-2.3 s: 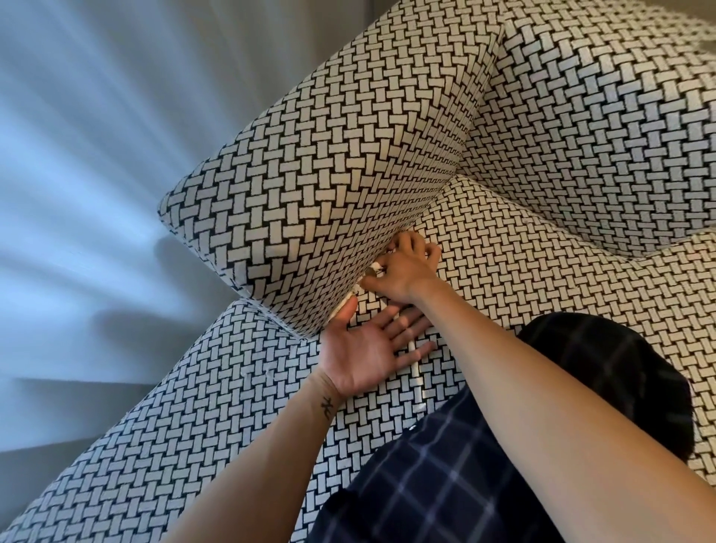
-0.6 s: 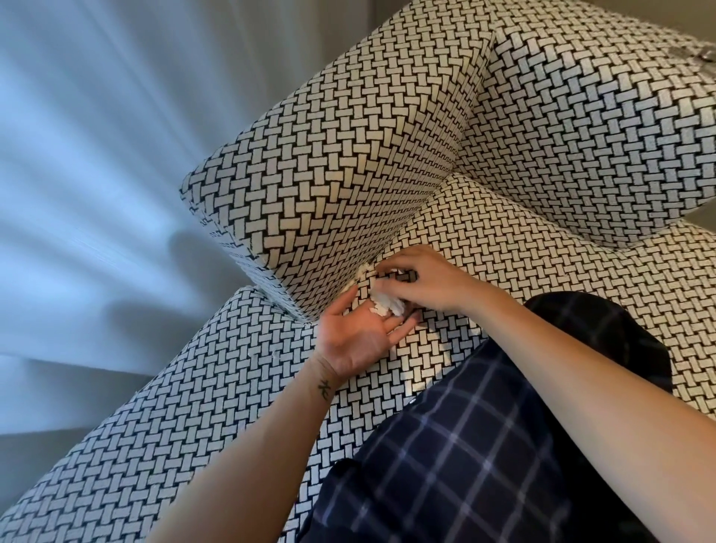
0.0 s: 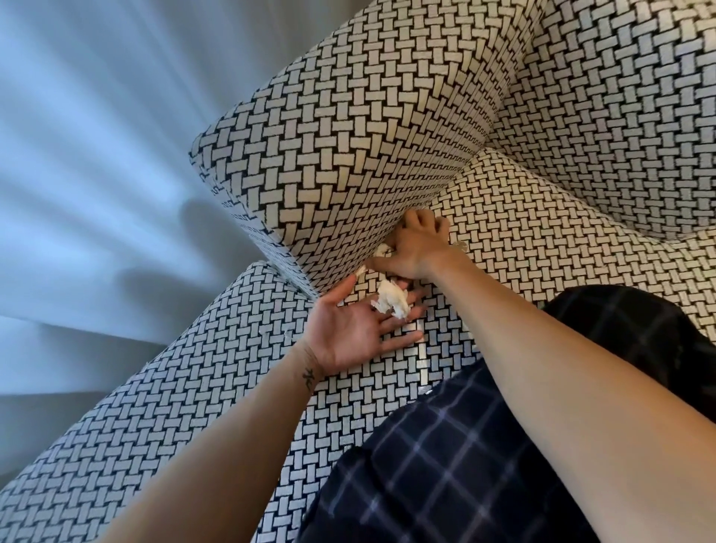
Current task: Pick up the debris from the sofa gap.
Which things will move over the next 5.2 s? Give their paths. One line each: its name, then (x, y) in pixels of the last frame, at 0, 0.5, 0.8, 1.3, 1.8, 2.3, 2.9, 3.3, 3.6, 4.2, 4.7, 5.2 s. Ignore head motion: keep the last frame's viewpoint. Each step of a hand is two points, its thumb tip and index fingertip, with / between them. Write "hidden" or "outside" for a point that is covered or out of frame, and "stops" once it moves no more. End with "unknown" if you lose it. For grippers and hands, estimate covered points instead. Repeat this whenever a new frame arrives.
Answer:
bunch of torn white tissue scraps: (390, 299) (390, 299) (390, 298) (389, 297) (385, 293) (372, 305) (374, 308) (375, 309) (378, 309) (376, 320) stops
left hand: (368, 284)/(405, 301) (371, 281)/(411, 297) (370, 280)/(409, 299) (369, 279)/(409, 293) (371, 281)/(411, 293) (374, 283)/(403, 293) (381, 296)/(406, 298) (380, 291)/(406, 296) (390, 303)/(412, 307) (388, 327)/(407, 316) (392, 317)/(410, 317) (391, 316)/(413, 318)
right hand: (365, 261)/(384, 248) (363, 257)/(381, 252) (371, 257)/(377, 250) (388, 274)/(390, 258) (391, 261)/(389, 256) (378, 304)/(372, 288) (383, 266)/(385, 268) (385, 296)/(376, 290) (397, 283)/(376, 280) (395, 280)/(388, 274) (395, 290)/(390, 288) (380, 274)/(379, 257)

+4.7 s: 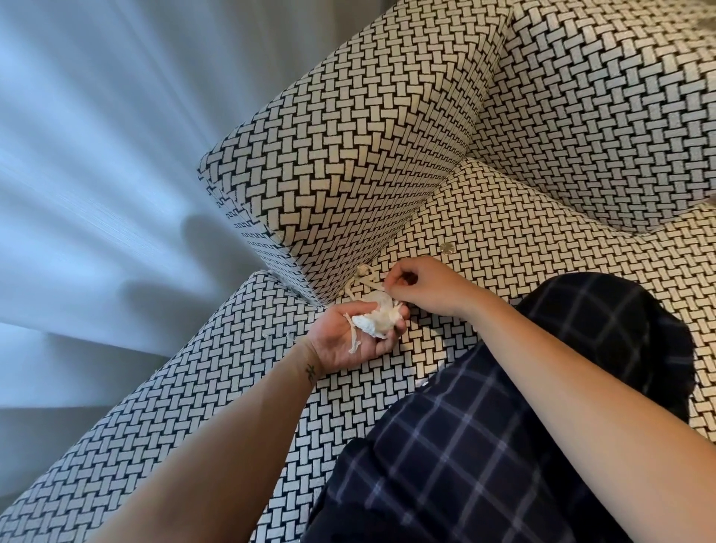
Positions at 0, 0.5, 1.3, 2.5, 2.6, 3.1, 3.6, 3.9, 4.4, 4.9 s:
bunch of torn white tissue scraps: (377, 317) (377, 317) (375, 314) (373, 322) (373, 321) (370, 317) (384, 311) (458, 258) outside outside
left hand: (386, 314)/(404, 315) (386, 314)/(406, 315) (379, 300)/(408, 307) (389, 314)/(407, 316) (387, 314)/(407, 316) (368, 282)/(407, 303) (385, 295)/(414, 296) (460, 238)/(498, 245) outside outside
right hand: (388, 289)/(384, 288) (373, 275)/(372, 260) (384, 266)/(380, 269) (350, 289)/(357, 294) (352, 289)/(357, 293) (375, 308)/(373, 303) (394, 301)/(392, 284) (482, 250)/(477, 222) outside outside

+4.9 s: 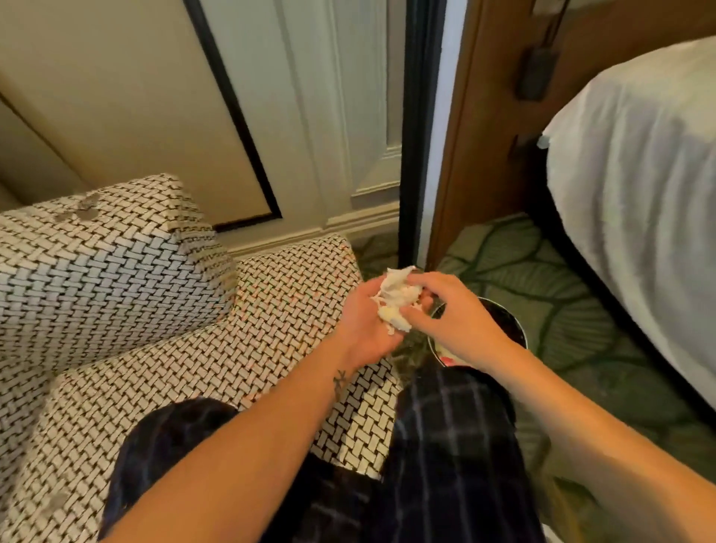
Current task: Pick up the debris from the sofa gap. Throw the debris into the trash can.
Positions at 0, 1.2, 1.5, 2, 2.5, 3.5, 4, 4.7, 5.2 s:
bunch of torn white tissue scraps: (397, 300) (457, 352) (457, 352) (457, 352) hidden hidden hidden hidden hidden
small silver coin: (56, 500) (56, 500) (56, 500) hidden hidden (44, 493) outside (68, 217) hidden
left hand: (394, 282)/(422, 284) (446, 294)/(456, 301) (348, 289)/(368, 290) (85, 367)/(134, 346) outside/(13, 471) outside/(5, 499) outside outside/(8, 197) outside/(8, 231)
right hand: (402, 312)/(400, 282) (472, 320)/(462, 305) (389, 288)/(374, 278) (149, 349)/(127, 341) (23, 445)/(10, 450) (45, 504)/(39, 500) outside (63, 216)/(51, 214) (64, 233)/(43, 218)

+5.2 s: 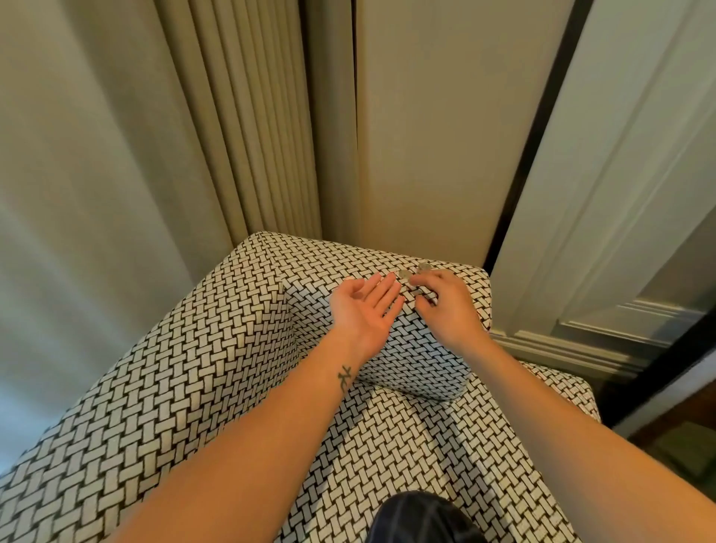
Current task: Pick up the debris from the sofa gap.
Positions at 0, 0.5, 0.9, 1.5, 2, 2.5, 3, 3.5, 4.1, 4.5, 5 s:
left hand: (368, 284)/(385, 278) (269, 433)/(298, 419) outside outside outside outside outside outside outside outside outside
right hand: (419, 297)/(409, 278) (293, 423)/(277, 401) outside/(226, 529) outside outside outside outside outside outside outside outside

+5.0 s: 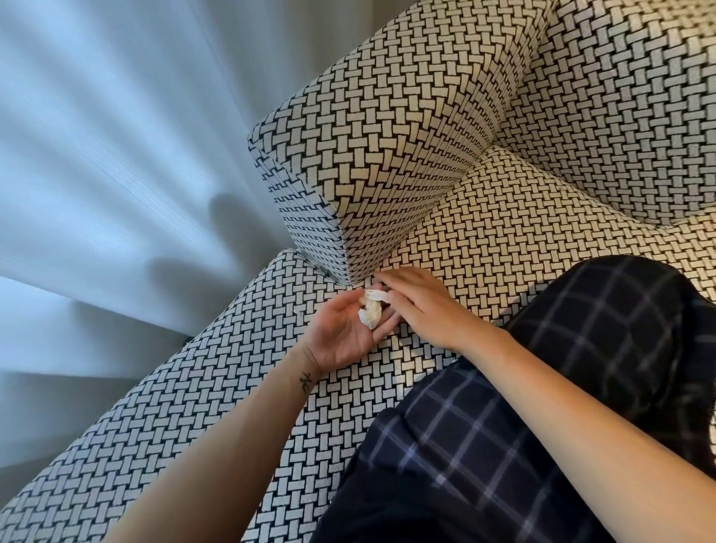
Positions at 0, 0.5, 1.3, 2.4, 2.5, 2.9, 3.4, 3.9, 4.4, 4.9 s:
small crumpled white tissue wad: (373, 309) (360, 323) (294, 306) (304, 307) (305, 307) (301, 307) (295, 307) (279, 299) (275, 303) (271, 299)
small bronze-colored coin: hidden hidden hidden hidden (336, 306) (338, 336) stops
left hand: (369, 294)/(394, 293) (365, 304)/(387, 305) (281, 287)/(308, 286) (293, 286)/(321, 280) (293, 286)/(322, 279) (292, 288)/(321, 281) (283, 278)/(314, 277) (277, 272)/(299, 276) (275, 281)/(289, 285) (269, 275)/(286, 280)
right hand: (389, 289)/(376, 270) (363, 297)/(361, 270) (341, 284)/(309, 251) (337, 290)/(335, 288) (333, 298)/(327, 295) (336, 313)/(334, 286) (336, 301)/(342, 278) (320, 299)/(338, 278) (318, 291)/(335, 293) (317, 285)/(332, 294)

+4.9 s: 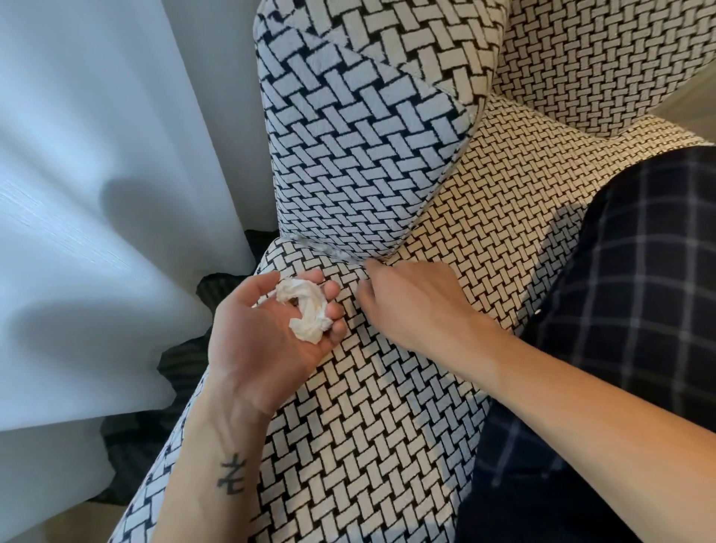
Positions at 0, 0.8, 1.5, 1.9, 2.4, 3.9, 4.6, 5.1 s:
right hand: (359, 271)/(373, 278) (356, 276)/(370, 296) (359, 277)/(362, 300) (353, 276)/(369, 294) (357, 273)/(337, 261) (351, 274)/(336, 283) (347, 272)/(332, 259) (324, 245)/(332, 288)

